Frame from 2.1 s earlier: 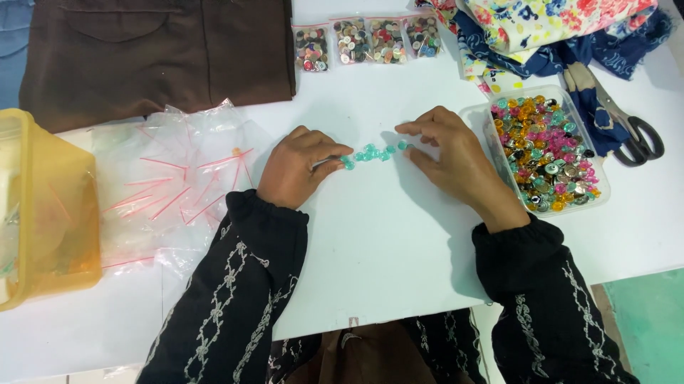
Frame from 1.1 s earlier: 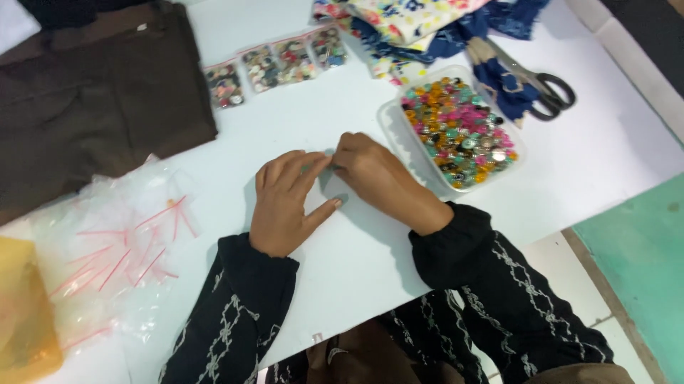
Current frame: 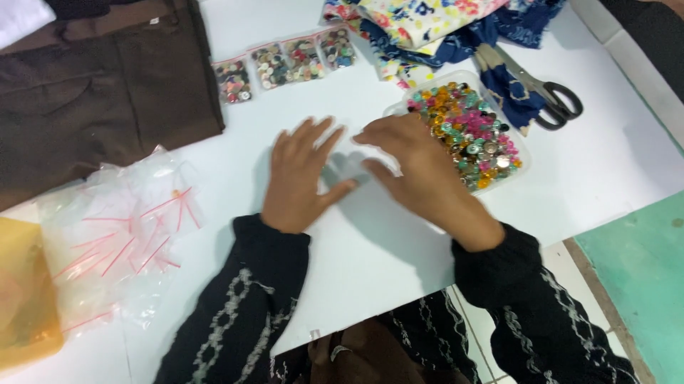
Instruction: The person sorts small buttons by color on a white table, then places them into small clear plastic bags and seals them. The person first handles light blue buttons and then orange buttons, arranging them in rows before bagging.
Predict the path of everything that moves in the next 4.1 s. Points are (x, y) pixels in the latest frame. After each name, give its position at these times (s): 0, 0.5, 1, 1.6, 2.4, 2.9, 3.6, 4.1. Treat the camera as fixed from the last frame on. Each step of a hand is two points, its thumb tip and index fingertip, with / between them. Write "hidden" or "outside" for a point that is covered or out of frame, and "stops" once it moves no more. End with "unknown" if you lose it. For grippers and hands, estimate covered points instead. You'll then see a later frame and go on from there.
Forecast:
light blue buttons: hidden (300, 170) (303, 169) (299, 170) (291, 171) (307, 168) (320, 160) (319, 161)
left hand: (357, 184)/(343, 129) (297, 188)/(286, 163) (291, 180)/(283, 164) (286, 178)/(285, 168) (286, 181)/(290, 180) (286, 182)/(283, 171) (304, 159)/(306, 149) (318, 174)/(312, 147)
right hand: (366, 160)/(354, 142) (301, 168)/(289, 157) (320, 168)/(307, 150) (307, 172)/(297, 154) (300, 173)/(292, 167) (314, 170)/(302, 157) (334, 155)/(324, 143) (334, 161)/(322, 147)

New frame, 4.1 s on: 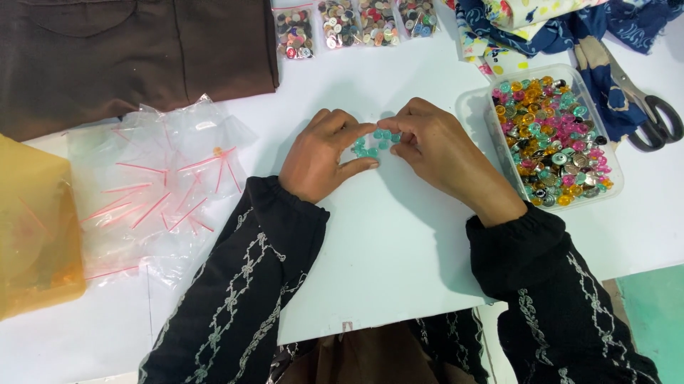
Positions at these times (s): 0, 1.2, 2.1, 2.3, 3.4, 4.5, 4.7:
small clear zip bag with red seal: hidden hidden hidden hidden (174, 155) (315, 179) (314, 178)
left hand: (374, 158)/(375, 127) (367, 150)/(373, 125) (363, 152)/(365, 119) (368, 156)/(362, 118) (141, 150)/(149, 123) (312, 168)/(308, 165) (317, 172)/(308, 169)
right hand: (396, 145)/(385, 128) (383, 151)/(376, 129) (383, 153)/(371, 121) (384, 158)/(382, 104) (198, 162)/(196, 160) (332, 171)/(324, 151) (334, 173)/(327, 157)

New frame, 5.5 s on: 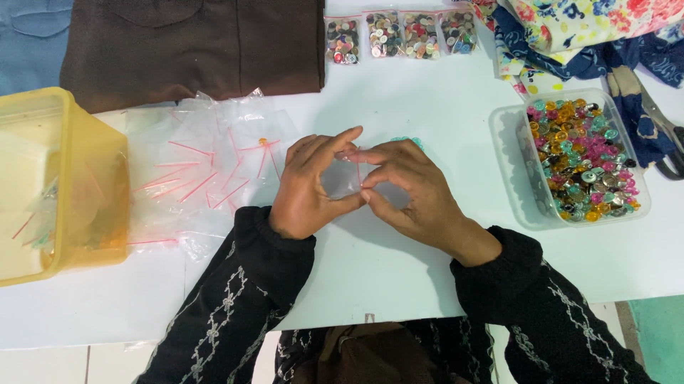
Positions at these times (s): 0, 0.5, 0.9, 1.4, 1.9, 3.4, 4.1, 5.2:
light blue buttons: (408, 142) (408, 142) (408, 142) (386, 146) (400, 144) (393, 155) stops
small clear zip bag with red seal: (351, 174) (347, 173) (343, 168) (323, 143) (368, 129) (367, 143) (362, 143) (355, 134)
left hand: (370, 188)/(357, 132) (365, 178)/(361, 143) (361, 173)/(355, 143) (350, 158)/(334, 124) (394, 144)/(380, 109) (391, 160)/(378, 123) (387, 158)/(374, 121) (381, 150)/(366, 113)
right hand: (358, 191)/(359, 185) (356, 193)/(345, 167) (361, 192)/(348, 171) (387, 162)/(375, 129) (410, 152)/(397, 145) (409, 125)/(394, 116) (402, 157)/(394, 153) (404, 120)/(386, 113)

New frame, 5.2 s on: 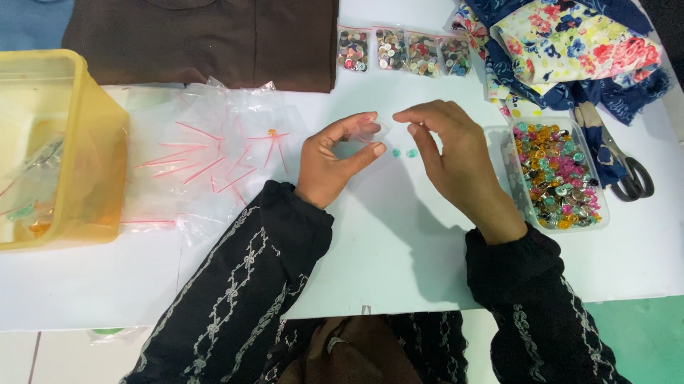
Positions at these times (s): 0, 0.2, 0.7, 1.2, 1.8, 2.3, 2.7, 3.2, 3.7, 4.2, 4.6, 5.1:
light blue buttons: (404, 154) (388, 154) (348, 154) (345, 153) (389, 161) (396, 161) (385, 169) (388, 172) (394, 177) (385, 148) (393, 142) (408, 133)
small clear zip bag with red seal: (363, 134) (358, 131) (366, 143) (358, 145) (395, 141) (393, 141) (379, 160) (383, 162) (386, 157) (372, 127) (371, 133) (391, 137)
left hand: (386, 150)/(374, 116) (380, 145)/(367, 113) (389, 156)/(377, 118) (388, 158)/(373, 120) (389, 169)/(385, 142) (386, 167)/(382, 143) (377, 147)/(375, 143) (379, 148)/(376, 147) (381, 144)/(373, 127) (377, 160)/(377, 130) (382, 159)/(376, 128) (370, 141)/(371, 136)
right hand: (413, 124)/(398, 116) (405, 169)/(388, 154) (412, 144)/(400, 136) (373, 149)/(383, 142) (420, 128)/(426, 117) (418, 130)/(409, 127) (391, 150)/(385, 148) (392, 149)/(386, 149) (393, 151)/(390, 151) (409, 140)/(389, 138) (391, 152)/(392, 146) (424, 123)/(421, 116)

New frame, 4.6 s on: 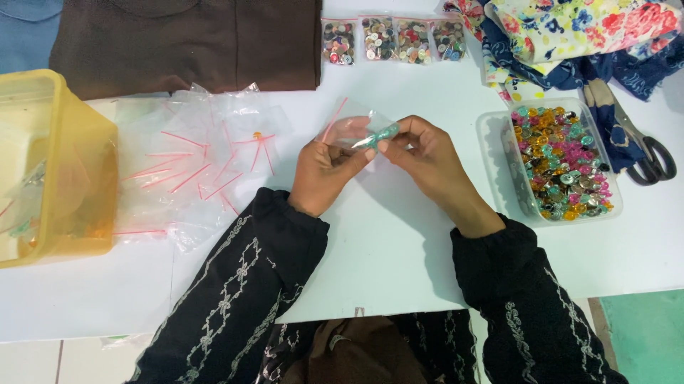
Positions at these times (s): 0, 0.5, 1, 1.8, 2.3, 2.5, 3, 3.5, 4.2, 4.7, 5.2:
light blue buttons: (378, 137) (393, 126) (395, 132) (378, 138) (378, 154) (374, 159) (372, 160) (367, 163) (381, 165) (376, 150) (370, 141)
small clear zip bag with red seal: (359, 127) (379, 130) (383, 134) (367, 129) (368, 135) (373, 137) (372, 149) (371, 152) (382, 146) (379, 123) (373, 118)
left hand: (372, 154)/(364, 122) (358, 136)/(360, 131) (374, 152)/(369, 131) (364, 139)/(367, 134) (377, 155)/(371, 143) (376, 157)/(370, 143) (367, 143)/(364, 130) (367, 141)/(362, 138) (366, 146)/(366, 129) (371, 151)/(364, 123) (378, 162)/(370, 127)
right hand: (380, 147)/(383, 139) (412, 114)/(408, 107) (387, 138)/(393, 121) (413, 122)/(398, 112) (377, 147)/(379, 146) (378, 149)/(379, 146) (380, 145)/(379, 146) (383, 141)/(382, 144) (396, 130)/(391, 131) (375, 154)/(379, 139) (385, 138)/(375, 131)

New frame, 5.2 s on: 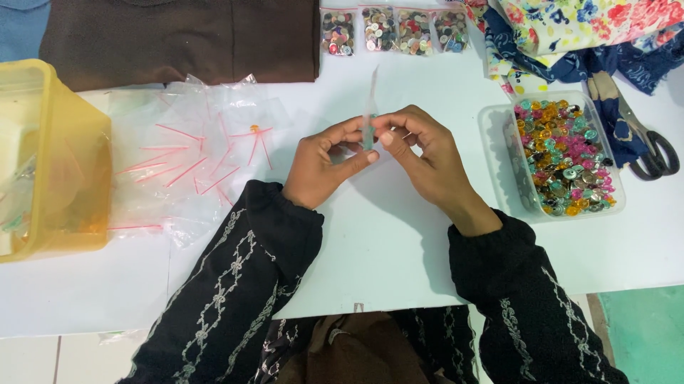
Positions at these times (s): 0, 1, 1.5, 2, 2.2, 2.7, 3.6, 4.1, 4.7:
light blue buttons: (368, 135) (368, 140) (371, 135) (364, 139) (369, 134) (370, 137) (372, 145) (372, 147) (366, 160)
small clear zip bag with red seal: (370, 112) (359, 120) (359, 108) (361, 120) (367, 112) (369, 119) (376, 124) (375, 127) (369, 145)
left hand: (376, 157)/(367, 121) (373, 153)/(364, 123) (372, 146)/(367, 147) (369, 151)/(361, 148) (370, 145)/(362, 148) (366, 141)/(362, 138) (380, 163)/(367, 142) (366, 139)/(366, 132) (362, 133)/(361, 127)
right hand: (382, 132)/(373, 125) (375, 142)/(378, 139) (379, 139)/(380, 140) (375, 143)/(377, 135) (378, 141)/(382, 136) (379, 139)/(380, 139) (381, 136)/(384, 142) (381, 134)/(384, 142) (389, 128)/(385, 127)

